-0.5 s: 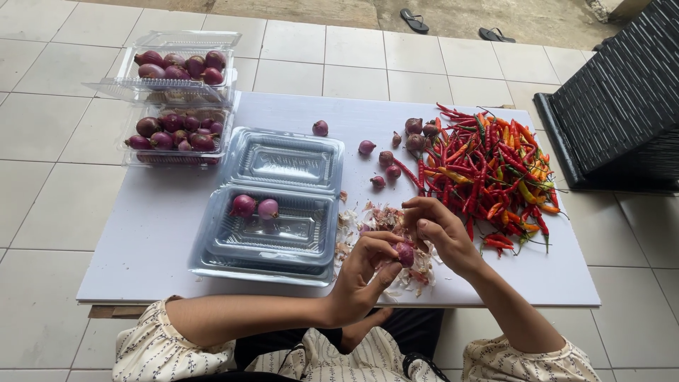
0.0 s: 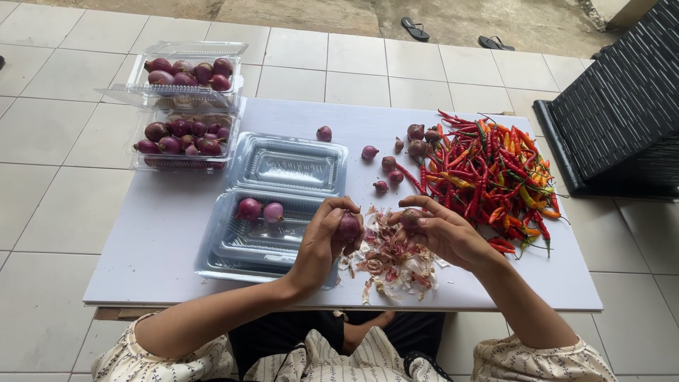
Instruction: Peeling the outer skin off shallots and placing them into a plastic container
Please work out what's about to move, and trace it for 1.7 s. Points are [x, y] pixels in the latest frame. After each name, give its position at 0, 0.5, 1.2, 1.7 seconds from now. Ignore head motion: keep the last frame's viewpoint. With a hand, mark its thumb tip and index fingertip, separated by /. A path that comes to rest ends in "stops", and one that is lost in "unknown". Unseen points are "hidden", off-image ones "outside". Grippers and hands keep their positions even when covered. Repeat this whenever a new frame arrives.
brownish unpeeled shallot: [411, 220] [396, 219] [385, 223] [389, 207]
left hand: [336, 212]/[355, 212] [326, 220]/[327, 221] [373, 230]/[378, 222] [382, 238]/[379, 236]
right hand: [424, 224]/[402, 202] [397, 236]/[392, 197] [382, 242]/[379, 208] [381, 222]/[383, 192]

